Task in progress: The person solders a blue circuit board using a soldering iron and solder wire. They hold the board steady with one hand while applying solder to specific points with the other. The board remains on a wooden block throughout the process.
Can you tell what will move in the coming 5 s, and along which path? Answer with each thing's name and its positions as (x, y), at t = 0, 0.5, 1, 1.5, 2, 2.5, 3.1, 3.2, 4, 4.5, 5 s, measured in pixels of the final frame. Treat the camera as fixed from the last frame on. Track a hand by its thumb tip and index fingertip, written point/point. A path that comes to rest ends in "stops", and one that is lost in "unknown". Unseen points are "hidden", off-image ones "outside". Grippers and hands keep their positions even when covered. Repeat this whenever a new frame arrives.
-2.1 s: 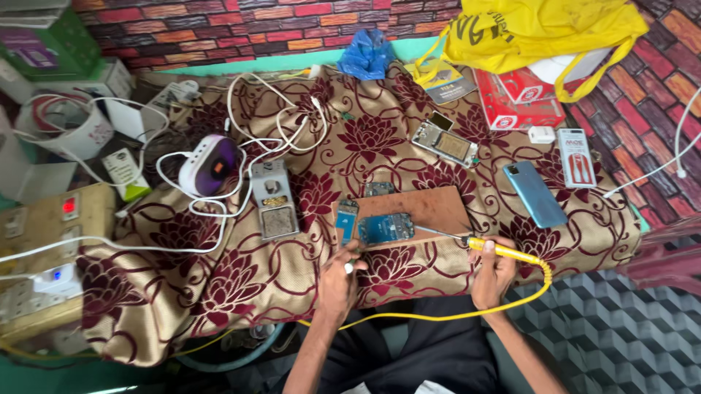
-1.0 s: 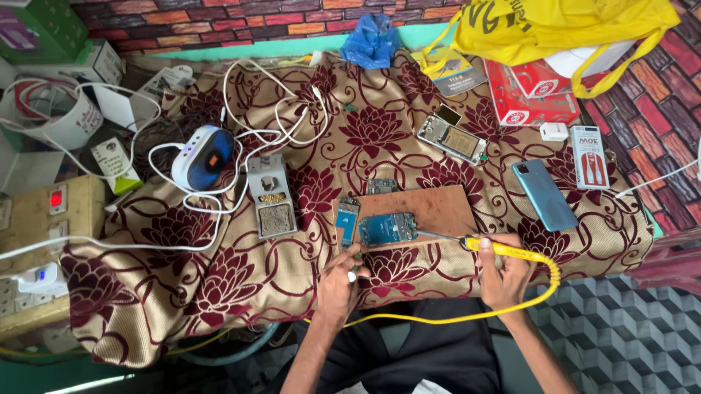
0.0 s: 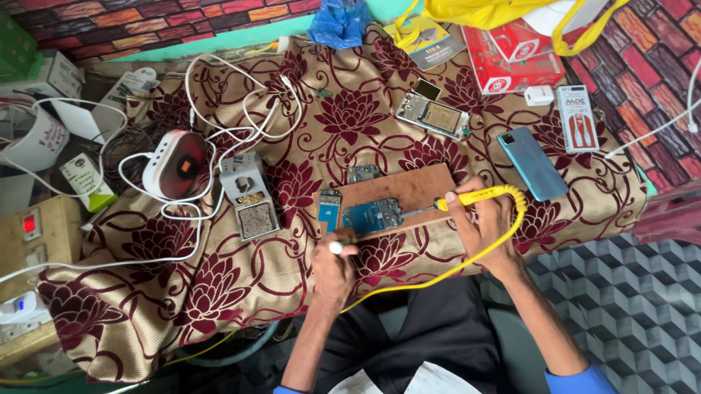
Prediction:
yellow soldering iron: (447, 202) (442, 201) (468, 216) (457, 209) (455, 208) (458, 211) (456, 213) (453, 212) (467, 205) stops
green screwdriver with white cap: (341, 244) (339, 246) (339, 249) (342, 250) (343, 249) (344, 251) (345, 251) (346, 252) (342, 254) stops
left hand: (344, 235)/(351, 237) (349, 240)/(344, 240) (349, 241)/(344, 241) (355, 243)/(346, 245) (353, 242)/(346, 242) (353, 242)/(344, 243) (358, 243)/(346, 244) (359, 244)/(351, 246) (346, 243)/(350, 245) (348, 251)/(348, 247) (347, 252)/(345, 250)
right hand: (449, 196)/(457, 201) (435, 192)/(451, 207) (482, 202)/(482, 213) (466, 196)/(469, 204) (467, 195)/(469, 207) (469, 196)/(472, 208) (468, 198)/(469, 210) (467, 198)/(469, 209) (481, 197)/(477, 205) (496, 199)/(482, 201) (487, 201)/(476, 206)

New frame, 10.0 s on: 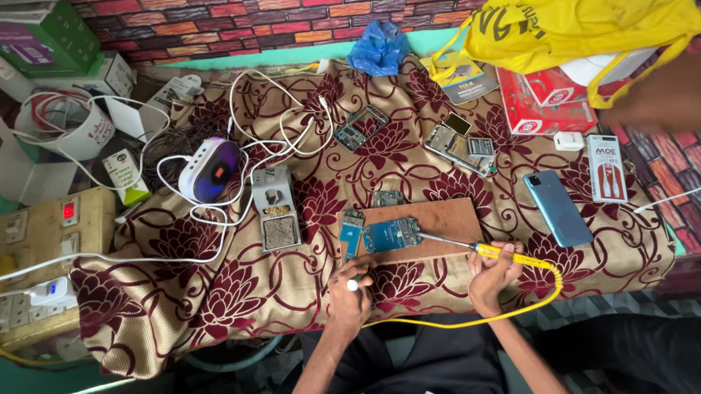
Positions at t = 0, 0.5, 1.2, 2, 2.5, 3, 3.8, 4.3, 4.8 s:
yellow soldering iron: (486, 251) (489, 250) (484, 253) (477, 252) (473, 248) (474, 242) (484, 230) stops
left hand: (363, 273)/(363, 274) (360, 274)/(357, 269) (356, 277)/(357, 270) (352, 275)/(354, 274) (353, 280)/(354, 274) (360, 280)/(361, 280) (365, 285)/(363, 283) (362, 286)/(364, 282) (361, 292)/(363, 284)
right hand: (510, 244)/(497, 250) (516, 245)/(499, 248) (509, 248)/(495, 249) (497, 250)/(486, 252) (491, 253)/(482, 245) (485, 252)/(483, 237) (503, 229)/(488, 227) (497, 228)/(481, 227) (505, 227)/(488, 224)

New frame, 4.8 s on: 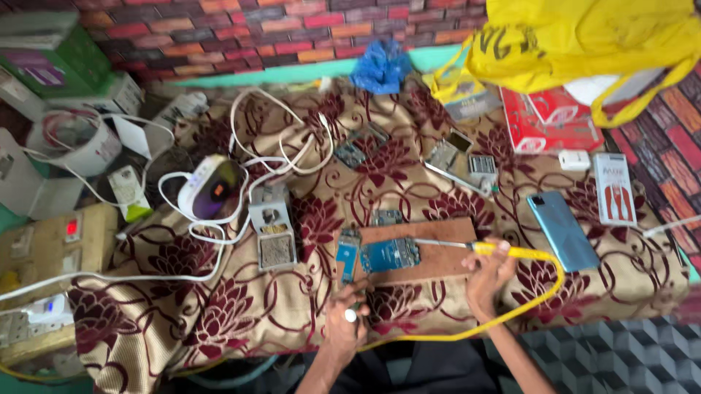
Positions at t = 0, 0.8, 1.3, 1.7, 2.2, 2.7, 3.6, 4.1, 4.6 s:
green screwdriver with white cap: (355, 309) (357, 315) (363, 308) (364, 272) (397, 311) (372, 248) (386, 279) (385, 291) (380, 298)
large blue circuit board: (390, 254) (390, 254) (390, 254) (390, 257) (389, 256) (395, 256) (408, 264) stops
left hand: (359, 311)/(360, 303) (364, 304)/(360, 302) (365, 301)/(368, 299) (357, 276)/(366, 272) (390, 314)/(400, 308) (361, 257)/(375, 240) (383, 278)/(393, 270) (377, 291)/(391, 278) (376, 300)/(387, 290)
right hand: (507, 246)/(490, 242) (497, 247)/(483, 246) (492, 245)/(478, 245) (492, 249)/(478, 250) (497, 245)/(483, 245) (506, 248)/(489, 245) (497, 243)/(481, 244) (493, 242)/(478, 242) (491, 241)/(473, 240)

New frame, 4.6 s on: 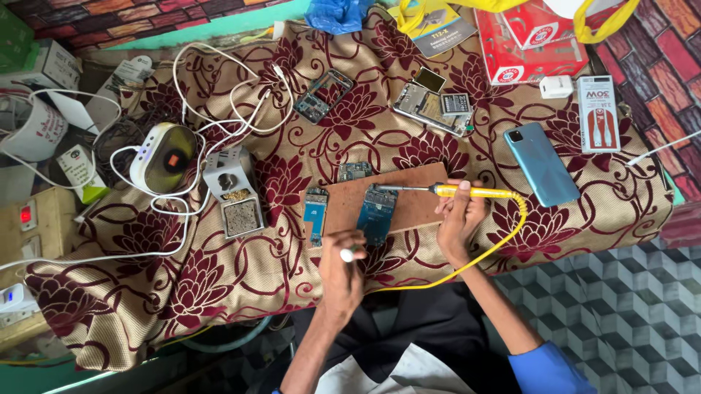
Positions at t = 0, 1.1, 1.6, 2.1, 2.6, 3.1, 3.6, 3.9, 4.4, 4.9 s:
yellow soldering iron: (445, 190) (444, 193) (451, 194) (445, 195) (462, 189) (462, 193) (458, 192) (455, 199) (432, 208) (412, 181)
right hand: (464, 184)/(447, 186) (460, 187)/(447, 188) (473, 190)/(456, 191) (464, 190)/(448, 191) (483, 189)/(464, 187) (483, 185)/(467, 190) (479, 185)/(465, 190) (472, 191)/(461, 194) (437, 207)/(444, 204) (408, 171)/(413, 184)

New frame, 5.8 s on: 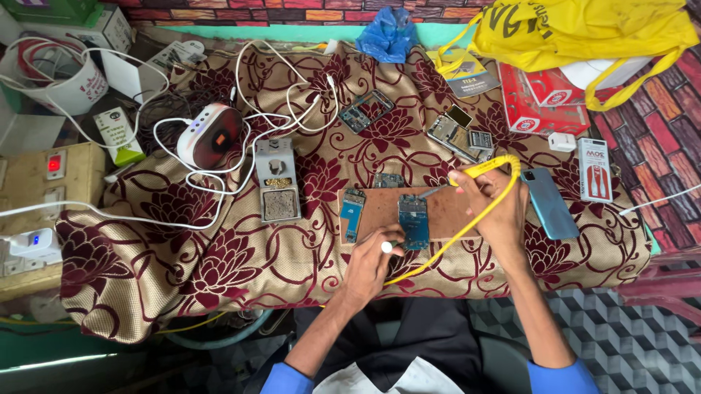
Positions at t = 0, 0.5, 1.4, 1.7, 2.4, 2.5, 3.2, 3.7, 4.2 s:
yellow soldering iron: (459, 177) (458, 185) (478, 213) (478, 210) (475, 210) (475, 208) (472, 193) (474, 193) (475, 206)
green screwdriver with white cap: (393, 244) (397, 245) (387, 245) (386, 245) (392, 248) (396, 247) (401, 255) (417, 254) (359, 228)
left hand: (392, 247)/(398, 241) (391, 248)/(399, 239) (386, 243)/(396, 236) (386, 242)/(397, 236) (388, 243)/(398, 238) (389, 249)/(401, 240) (389, 258)/(403, 248) (411, 260)/(417, 254) (358, 231)/(369, 229)
right hand: (453, 172)/(457, 168) (448, 178)/(460, 188) (498, 209)/(483, 209) (496, 208)/(482, 208) (490, 203)/(478, 207) (488, 202)/(479, 208) (476, 184)/(480, 200) (480, 181)/(482, 202) (478, 195)/(483, 215)

